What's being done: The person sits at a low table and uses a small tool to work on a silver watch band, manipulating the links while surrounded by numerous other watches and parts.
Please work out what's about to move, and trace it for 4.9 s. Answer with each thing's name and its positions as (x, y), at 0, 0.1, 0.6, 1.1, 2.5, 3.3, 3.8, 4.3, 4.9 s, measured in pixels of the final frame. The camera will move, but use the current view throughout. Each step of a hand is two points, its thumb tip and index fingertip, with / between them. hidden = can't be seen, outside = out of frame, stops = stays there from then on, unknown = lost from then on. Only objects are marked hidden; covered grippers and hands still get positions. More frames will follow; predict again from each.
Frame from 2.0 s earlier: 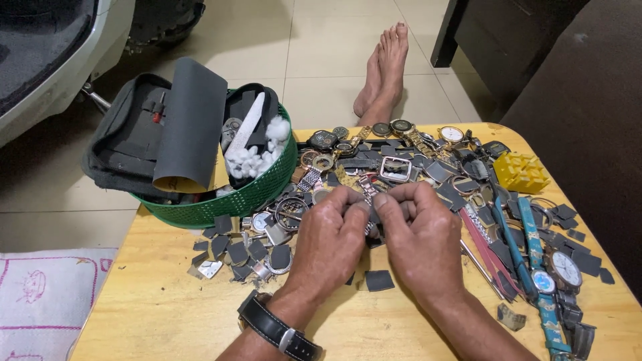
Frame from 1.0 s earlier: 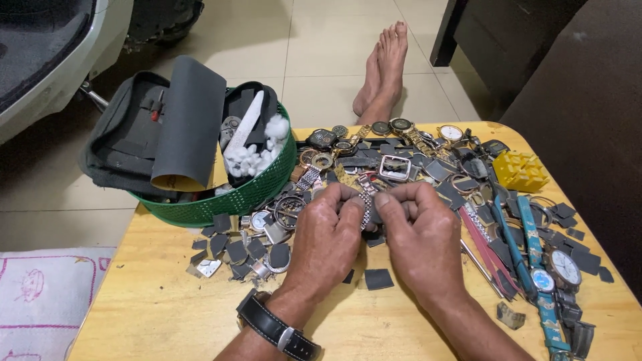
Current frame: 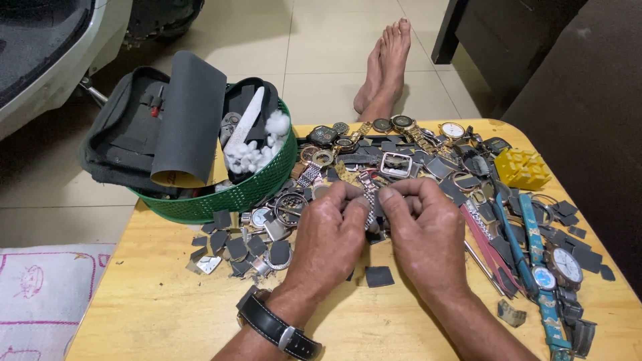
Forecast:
small folded sandpaper piece: (378, 208) (370, 214) (368, 215) (368, 215) (376, 210) (378, 206) (380, 203) (381, 206) (376, 210)
right hand: (386, 197)/(389, 194) (378, 204)/(381, 201) (376, 206)/(379, 201) (374, 207)/(379, 200) (383, 197)/(386, 195) (389, 193)/(390, 191) (387, 194)/(391, 194) (389, 196)/(393, 194) (385, 200)/(385, 199)

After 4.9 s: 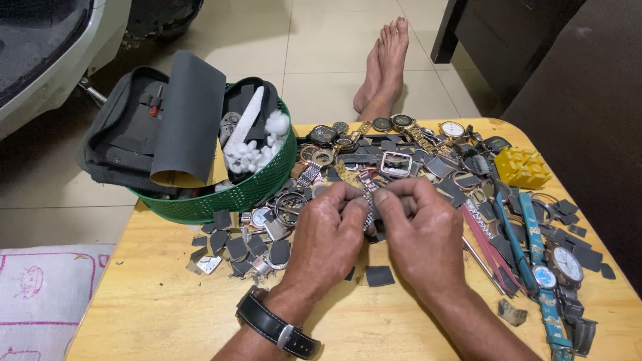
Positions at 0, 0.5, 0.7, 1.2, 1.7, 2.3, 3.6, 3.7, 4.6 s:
left hand: (354, 204)/(369, 209) (365, 210)/(371, 217) (367, 212)/(374, 221) (361, 207)/(372, 213) (366, 207)/(370, 214) (364, 204)/(369, 209) (357, 197)/(365, 201) (357, 192)/(363, 200) (349, 197)/(361, 198)

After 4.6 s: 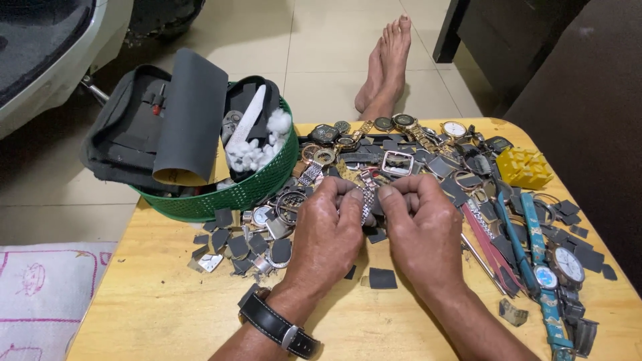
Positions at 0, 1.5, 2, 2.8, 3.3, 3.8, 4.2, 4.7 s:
silver link watch band: (367, 204) (369, 207) (369, 207) (368, 205) (371, 202) (367, 207) (368, 207) (374, 218)
left hand: (352, 195)/(363, 197) (362, 200)/(367, 205) (363, 201)/(367, 206) (361, 198)/(365, 203) (361, 196)/(365, 200) (359, 195)/(364, 200) (358, 197)/(365, 205) (365, 203)/(371, 215)
right hand: (388, 193)/(389, 192) (381, 200)/(384, 195) (383, 203)/(384, 196) (386, 197)/(389, 190) (395, 195)/(398, 189) (379, 204)/(383, 201) (380, 201)/(382, 197) (383, 197)/(386, 194)

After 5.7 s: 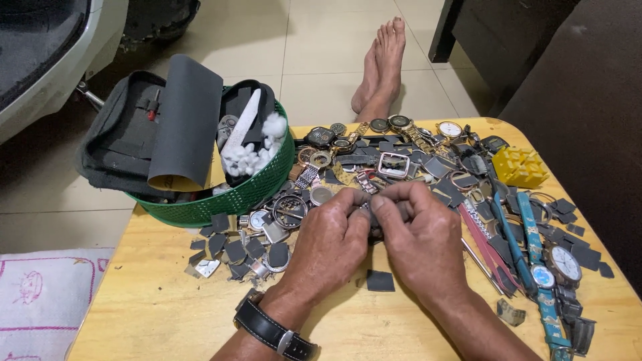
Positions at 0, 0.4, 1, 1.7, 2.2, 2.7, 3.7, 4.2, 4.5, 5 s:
silver link watch band: (369, 215) (372, 218) (367, 222) (366, 221) (370, 219) (368, 218) (369, 226) (380, 223) (383, 224) (378, 223)
small folded sandpaper piece: (374, 214) (378, 212) (372, 217) (396, 210) (401, 204) (400, 205) (395, 202) (387, 184) stops
left hand: (362, 214)/(373, 215) (363, 214)/(376, 213) (359, 210)/(374, 216) (358, 210)/(372, 207) (360, 210)/(372, 210) (360, 209)/(372, 206) (362, 212)/(375, 217) (370, 221)/(374, 234) (370, 223)/(373, 236) (369, 217)/(372, 229)
right hand: (379, 204)/(381, 201) (385, 200)/(387, 196) (377, 205)/(379, 202) (376, 201)/(378, 198) (380, 196)/(384, 193) (380, 196)/(382, 195) (373, 204)/(378, 193) (385, 197)/(390, 185) (386, 199)/(391, 187) (383, 208)/(389, 180)

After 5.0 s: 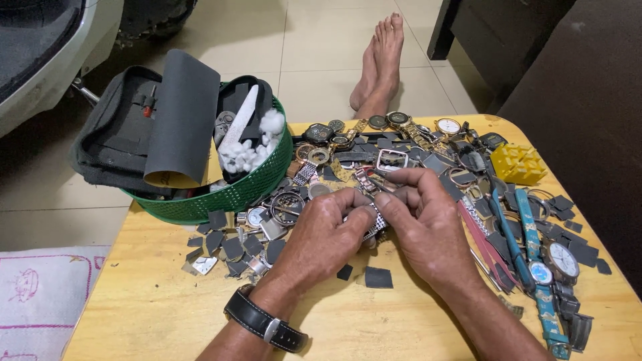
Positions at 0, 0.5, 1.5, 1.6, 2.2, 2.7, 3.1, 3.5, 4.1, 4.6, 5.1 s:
small folded sandpaper piece: (383, 183) (378, 180) (384, 181) hidden hidden hidden (385, 183) (387, 199) hidden hidden hidden
left hand: (369, 214)/(371, 226) (375, 222)/(378, 229) (371, 216)/(379, 210) (374, 226)/(382, 218) (368, 218)/(378, 210) (362, 211)/(378, 211) (364, 217)/(380, 217) (363, 211)/(379, 210) (366, 213)/(377, 226) (368, 210)/(377, 218) (359, 212)/(378, 212)
right hand: (383, 205)/(388, 177) (380, 199)/(381, 191) (382, 202)/(381, 198) (382, 192)/(387, 190) (379, 201)/(384, 199) (378, 200)/(383, 198) (383, 194)/(387, 194) (384, 188)/(387, 188) (377, 204)/(379, 201) (380, 205)/(380, 202) (383, 197)/(384, 194)

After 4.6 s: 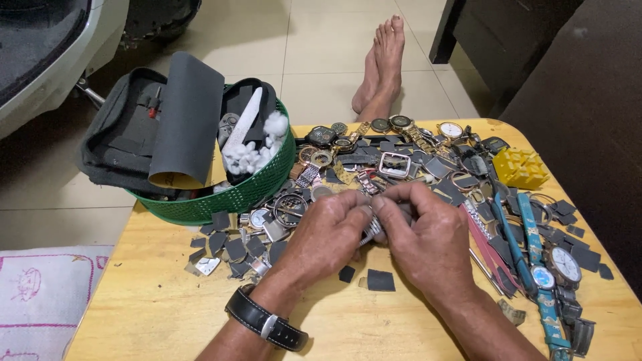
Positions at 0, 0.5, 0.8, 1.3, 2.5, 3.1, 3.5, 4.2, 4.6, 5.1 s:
silver link watch band: (372, 226) (374, 219) (373, 218) (373, 216) (369, 214) (367, 220) (370, 219) (381, 216) (379, 216) (381, 226)
left hand: (370, 212)/(379, 219) (361, 213)/(379, 213) (362, 213)/(381, 215) (359, 212)/(378, 212) (357, 206)/(372, 211) (363, 205)/(371, 209) (360, 208)/(376, 205) (374, 223)/(382, 216) (365, 212)/(377, 221) (365, 218)/(380, 231)
right hand: (381, 207)/(382, 204) (384, 199)/(386, 196) (382, 201)/(385, 198) (383, 196)/(385, 195) (382, 197)/(385, 196) (377, 204)/(383, 196) (381, 199)/(388, 181) (394, 194)/(404, 172) (382, 197)/(392, 175) (386, 212)/(383, 194)

